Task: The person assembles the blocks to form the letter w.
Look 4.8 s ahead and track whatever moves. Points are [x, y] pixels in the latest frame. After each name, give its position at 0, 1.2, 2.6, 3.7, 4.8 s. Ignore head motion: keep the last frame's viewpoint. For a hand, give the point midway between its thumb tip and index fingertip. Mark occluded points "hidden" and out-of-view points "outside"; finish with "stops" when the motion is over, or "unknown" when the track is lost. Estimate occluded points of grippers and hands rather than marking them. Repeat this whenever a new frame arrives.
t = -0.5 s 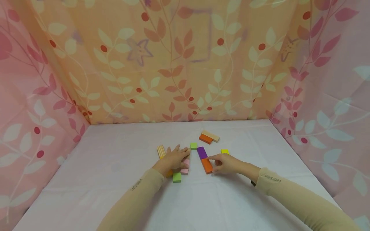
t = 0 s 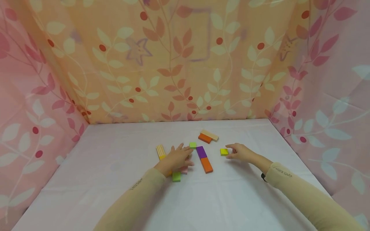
yellow square block: [224, 151] [222, 159] [218, 174] stops
left hand: [193, 158] [204, 159] unknown
right hand: [225, 153] [220, 157] [215, 174] [213, 138] [208, 142]

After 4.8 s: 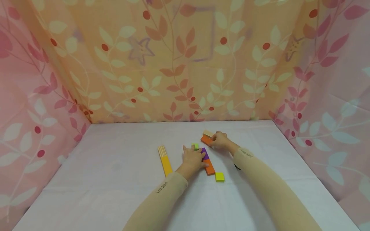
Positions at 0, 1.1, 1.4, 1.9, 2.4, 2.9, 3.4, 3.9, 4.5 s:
long natural wood block: [210, 135] [212, 135] [212, 135] [222, 136] [231, 150] [229, 162] stops
right hand: [210, 143] [217, 138] [218, 140] [229, 135] [232, 141] [227, 157] [226, 160] [224, 150] [213, 144]

